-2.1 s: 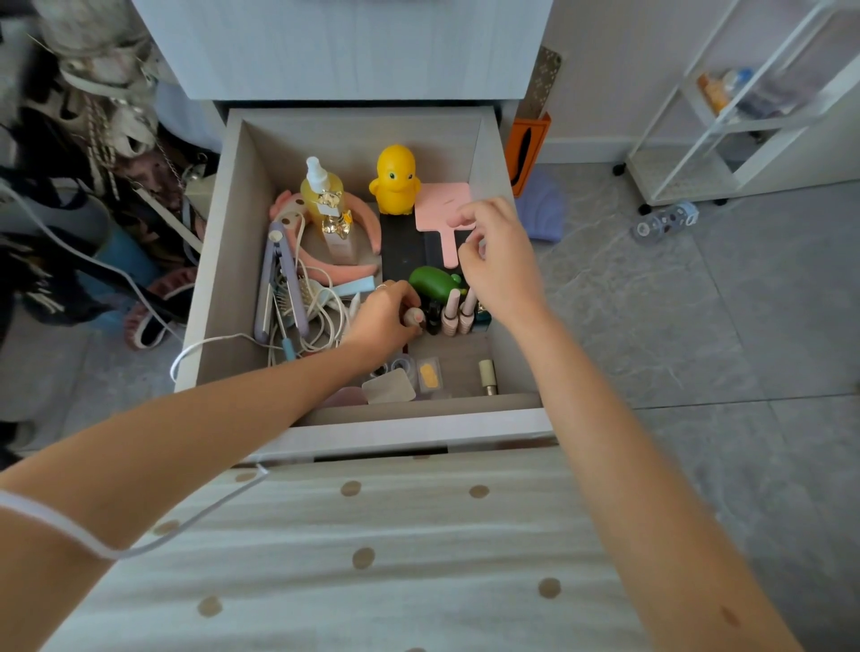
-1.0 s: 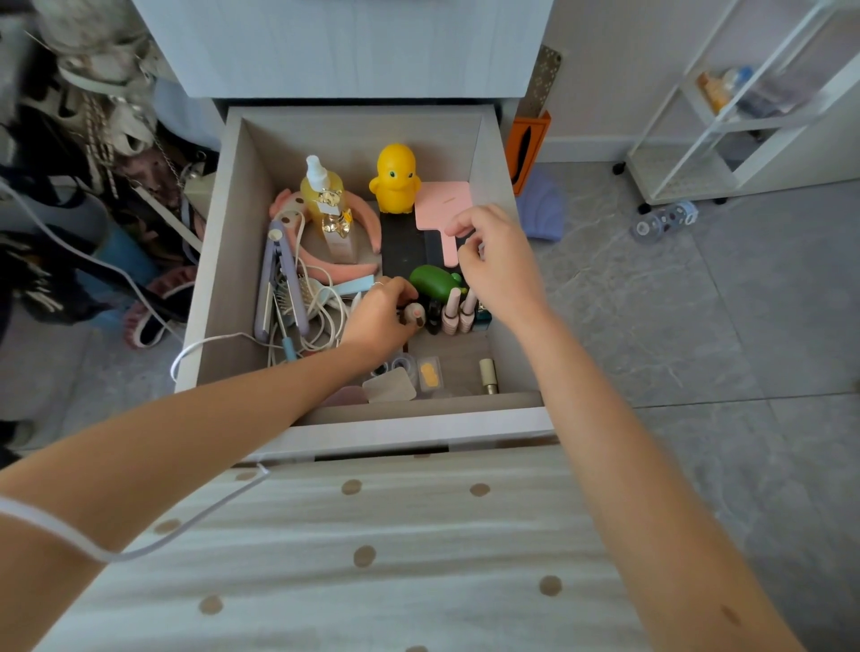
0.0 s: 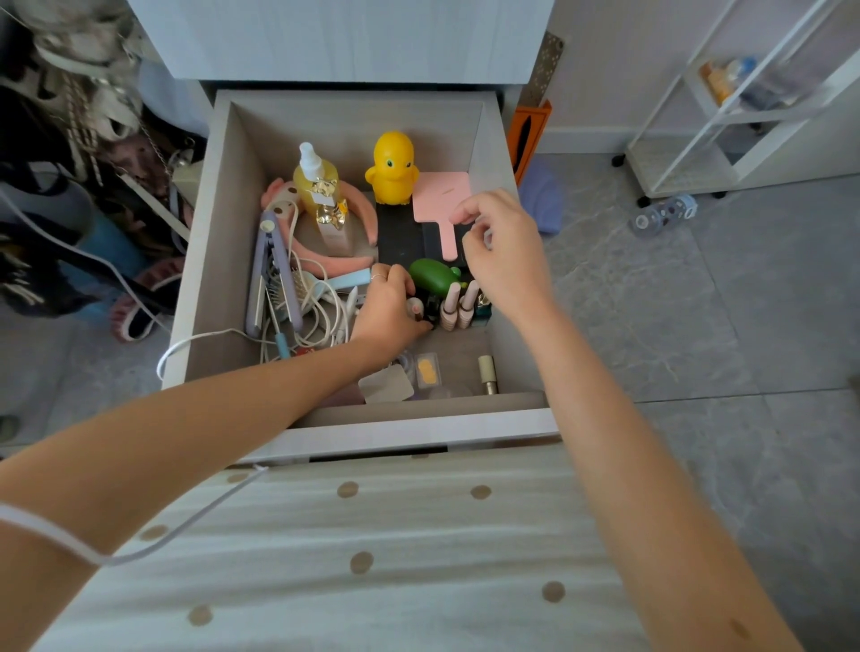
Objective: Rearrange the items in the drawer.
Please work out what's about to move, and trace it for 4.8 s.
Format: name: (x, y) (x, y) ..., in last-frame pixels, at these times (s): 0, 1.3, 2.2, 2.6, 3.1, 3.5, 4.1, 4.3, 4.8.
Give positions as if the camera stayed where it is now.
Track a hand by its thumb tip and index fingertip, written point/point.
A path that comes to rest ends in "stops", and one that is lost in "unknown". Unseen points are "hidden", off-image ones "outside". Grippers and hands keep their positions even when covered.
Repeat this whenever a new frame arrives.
gold nail polish bottle with pale top: (488, 372) (487, 346) (486, 328) (487, 319) stops
clear contact lens case: (400, 363) (400, 363) (400, 363) (400, 363) (400, 363) (400, 363) (379, 346) (409, 315) (478, 354)
left hand: (426, 328)/(410, 293) (480, 345)/(473, 328) (472, 368)/(487, 349) (481, 371)/(473, 349) (318, 276)/(317, 269) (232, 248)/(245, 249) (235, 248)/(241, 252) (265, 256)/(277, 257) (405, 388)/(430, 367)
right hand: (477, 230)/(455, 219) (538, 213)/(527, 193) (526, 215)/(513, 201) (523, 216)/(509, 206) (479, 229)/(458, 227) (385, 347)/(380, 343) (349, 351)/(359, 337) (361, 311)/(376, 295) (462, 368)/(456, 354)

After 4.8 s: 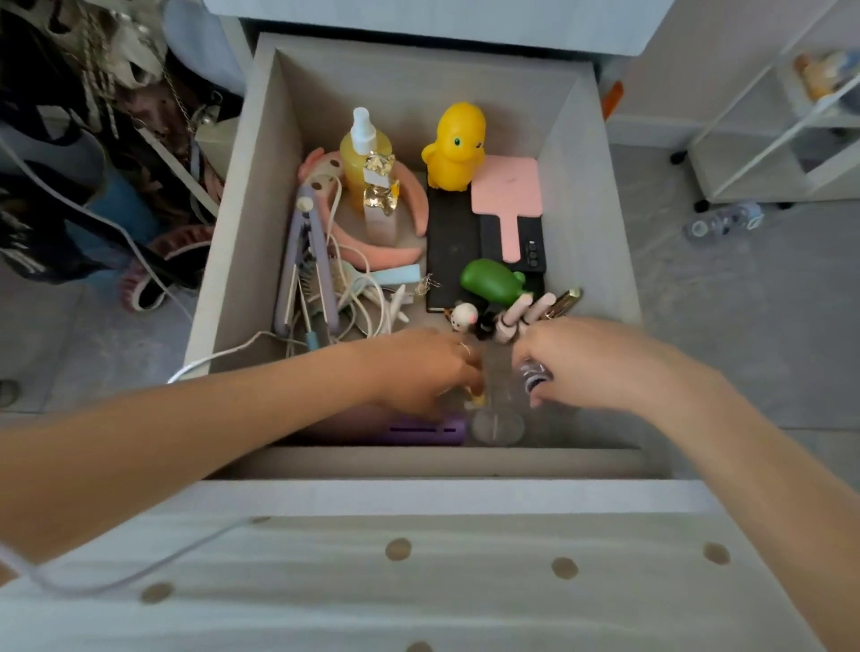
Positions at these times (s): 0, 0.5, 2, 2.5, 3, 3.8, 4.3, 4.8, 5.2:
clear contact lens case: (535, 375) (516, 409) (470, 341) (452, 331) (482, 321) (502, 333) (528, 324) (438, 254) (438, 241)
white square case: (435, 411) (435, 411) (404, 389) (407, 367) (478, 349) (501, 358) (490, 336) (406, 270) (408, 263)
left hand: (455, 413)/(484, 389) (428, 353)/(446, 345) (385, 381)/(427, 355) (423, 337)/(413, 314) (505, 295)/(501, 317) (512, 305)/(521, 318) (496, 354)/(497, 324) (417, 278)/(415, 271) (413, 270)/(410, 257)
right hand: (529, 400)/(522, 382) (527, 415)/(502, 397) (465, 322)/(449, 309) (459, 323)/(456, 298) (494, 304)/(493, 293) (515, 389)/(498, 298) (520, 377)/(516, 299) (531, 353)/(493, 320) (514, 363)/(472, 332)

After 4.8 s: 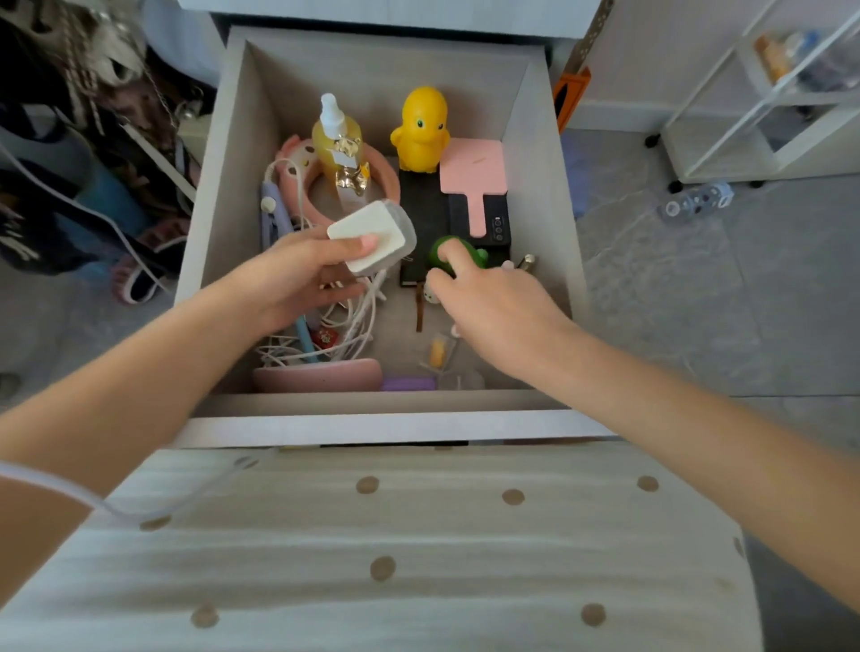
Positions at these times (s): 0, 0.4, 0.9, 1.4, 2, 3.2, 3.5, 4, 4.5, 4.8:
clear contact lens case: (402, 226) (399, 214) (383, 216) (374, 222) (376, 232) (346, 217) (351, 216) (361, 262) (365, 270) (368, 275)
white square case: (368, 238) (371, 233) (363, 242) (373, 252) (375, 259) (350, 246) (357, 243) (348, 240) (355, 245) (360, 253)
pale pink nail polish bottle: hidden (432, 325) (450, 316) (468, 306) (471, 294) (474, 287) stops
green toy figure: (454, 251) (454, 251) (454, 251) (454, 251) (454, 251) (428, 208) stops
small clear box with orange contents: (439, 352) (439, 352) (439, 352) (439, 352) (439, 352) (439, 352) (439, 352) (428, 355) (448, 332) (448, 332)
left hand: (375, 243)/(378, 240) (375, 238)/(374, 228) (369, 244)/(358, 234) (379, 257)/(353, 232) (382, 267)/(357, 236) (362, 247)/(334, 228) (366, 242)/(337, 223) (356, 236)/(339, 237) (359, 241)/(340, 241) (366, 250)/(344, 248)
right hand: (487, 312)/(452, 283) (475, 323)/(436, 298) (410, 314)/(376, 298) (495, 273)/(487, 275) (527, 292)/(501, 270) (411, 176)/(425, 148) (444, 325)/(432, 331) (429, 338)/(423, 330) (468, 361)/(453, 352) (456, 361)/(450, 355)

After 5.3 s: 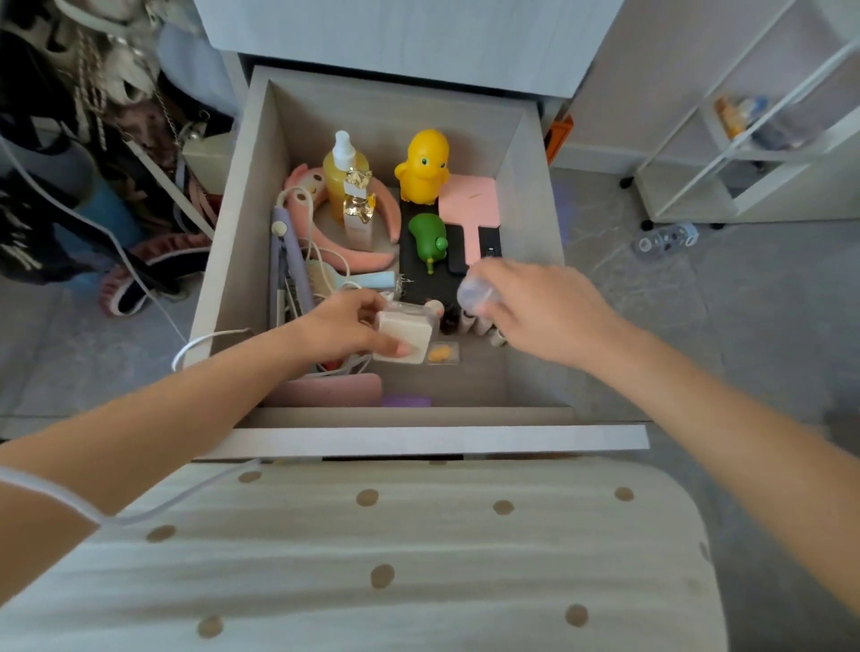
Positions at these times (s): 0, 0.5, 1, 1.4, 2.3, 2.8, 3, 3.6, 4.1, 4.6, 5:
clear contact lens case: (407, 312) (457, 390) (449, 400) hidden hidden (474, 391) stops
white square case: (403, 337) (479, 382) (479, 392) (495, 393) stops
round translucent container: (476, 294) (540, 265) (564, 248) (561, 252) (523, 271) (514, 274) (516, 274) (525, 278) (496, 345) (501, 391) (492, 396)
left hand: (405, 351)/(395, 322) (492, 388)/(457, 387) (491, 394)/(446, 378) (486, 399)/(462, 398) (489, 401)/(487, 374) (490, 400)/(491, 371) (478, 392)/(472, 375) (508, 339)/(485, 318) (504, 363)/(496, 322) (494, 397)/(496, 379) (481, 392)/(496, 383)
right hand: (482, 296)/(471, 271) (529, 266)/(535, 242) (553, 253)/(569, 211) (552, 257)/(576, 237) (520, 272)/(525, 247) (514, 276)/(519, 251) (514, 276)/(526, 252) (528, 275)/(537, 261) (568, 251)/(558, 247) (566, 271)/(554, 254) (552, 279)/(535, 264)

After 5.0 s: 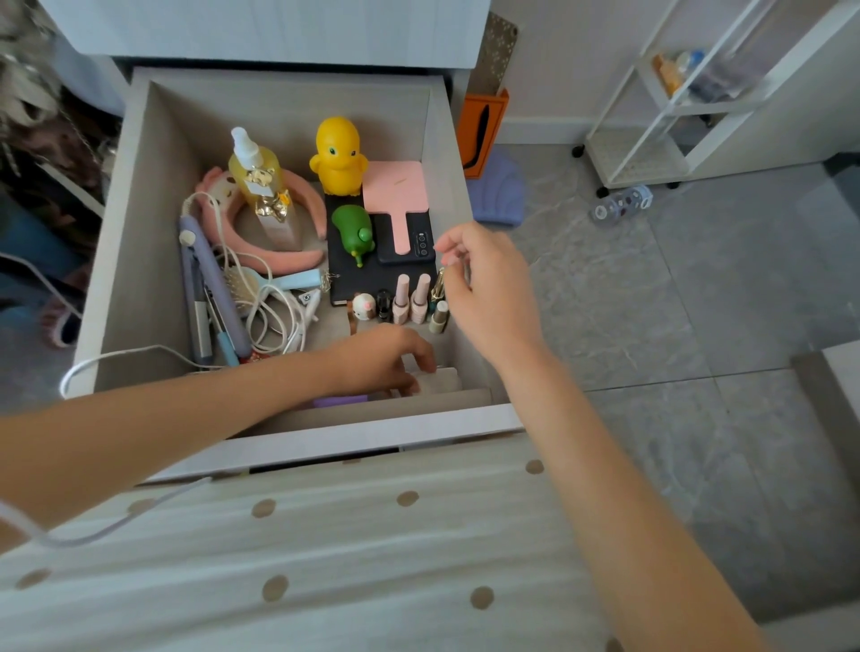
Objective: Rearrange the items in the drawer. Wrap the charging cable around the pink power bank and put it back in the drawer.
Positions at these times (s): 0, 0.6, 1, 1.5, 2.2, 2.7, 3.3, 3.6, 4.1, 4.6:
small clear box with orange contents: hidden (389, 348) (387, 344) (440, 382) (442, 389) (442, 389) (442, 389) (442, 389) hidden hidden
pink power bank: hidden hidden hidden hidden (267, 397) (241, 399) (241, 324) (255, 233) (168, 28) hidden
white charging cable: (128, 351) (128, 351) (128, 351) (128, 351) (128, 351) (128, 351) (128, 351) (128, 351) (181, 200) hidden
left hand: (413, 383)/(428, 371) (374, 348)/(381, 333) (386, 348)/(387, 330) (431, 382)/(439, 364) (431, 326)/(405, 328) (279, 390)/(301, 368) (262, 275)/(286, 270) (154, 197)/(249, 219) (167, 296)/(179, 325) unknown
right hand: (456, 259)/(438, 245) (454, 260)/(436, 252) (454, 259)/(435, 255) (459, 258)/(436, 257) (454, 263)/(434, 265) (351, 356)/(335, 358) (286, 298)/(276, 301) (316, 214)/(295, 228) (335, 61)/(273, 86) unknown

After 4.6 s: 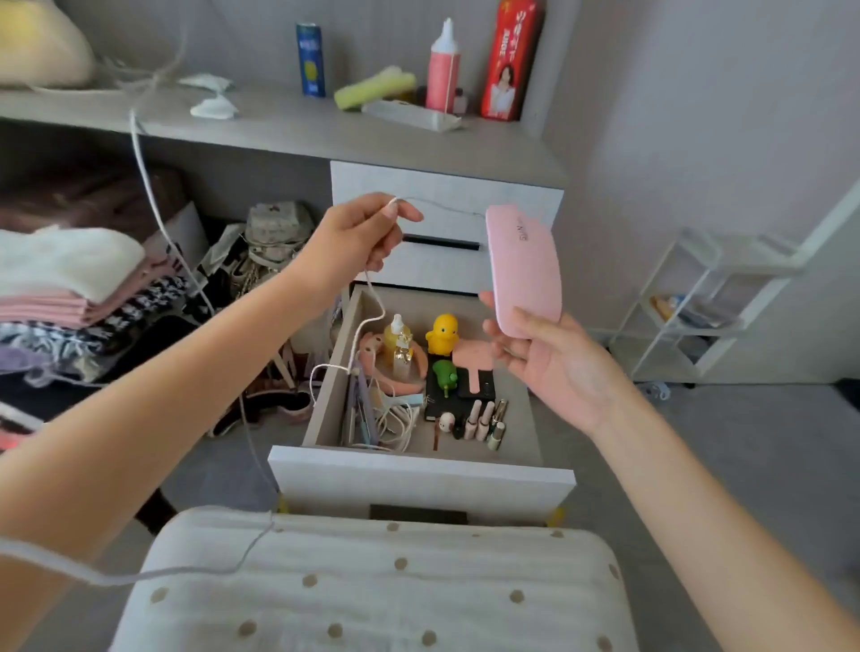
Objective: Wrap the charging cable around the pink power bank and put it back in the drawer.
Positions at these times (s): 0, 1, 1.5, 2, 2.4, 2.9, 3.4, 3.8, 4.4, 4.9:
pink power bank: (524, 270) (548, 267) (543, 317) (504, 382) (490, 413) (490, 435) (504, 376) (514, 375) (512, 381) (565, 383)
white charging cable: (374, 276) (336, 417) (434, 325) (450, 356) (480, 405) (481, 427) (503, 377) (512, 366) (503, 364) (534, 391)
left hand: (396, 204)/(422, 221) (475, 291)/(497, 322) (453, 331)/(432, 350) (460, 379)/(479, 382) (474, 400)/(479, 383) (511, 414)/(489, 406) (471, 383)/(485, 367) (496, 411)/(517, 376) (481, 382)/(487, 397) (466, 424)/(441, 425)
right hand: (507, 318)/(493, 282) (545, 241)/(540, 216) (530, 281)/(528, 293) (490, 373)/(469, 339) (514, 413)/(472, 381) (504, 438)/(490, 422) (517, 396)/(515, 356) (532, 380)/(520, 332) (525, 386)/(525, 329) (575, 376)/(578, 324)

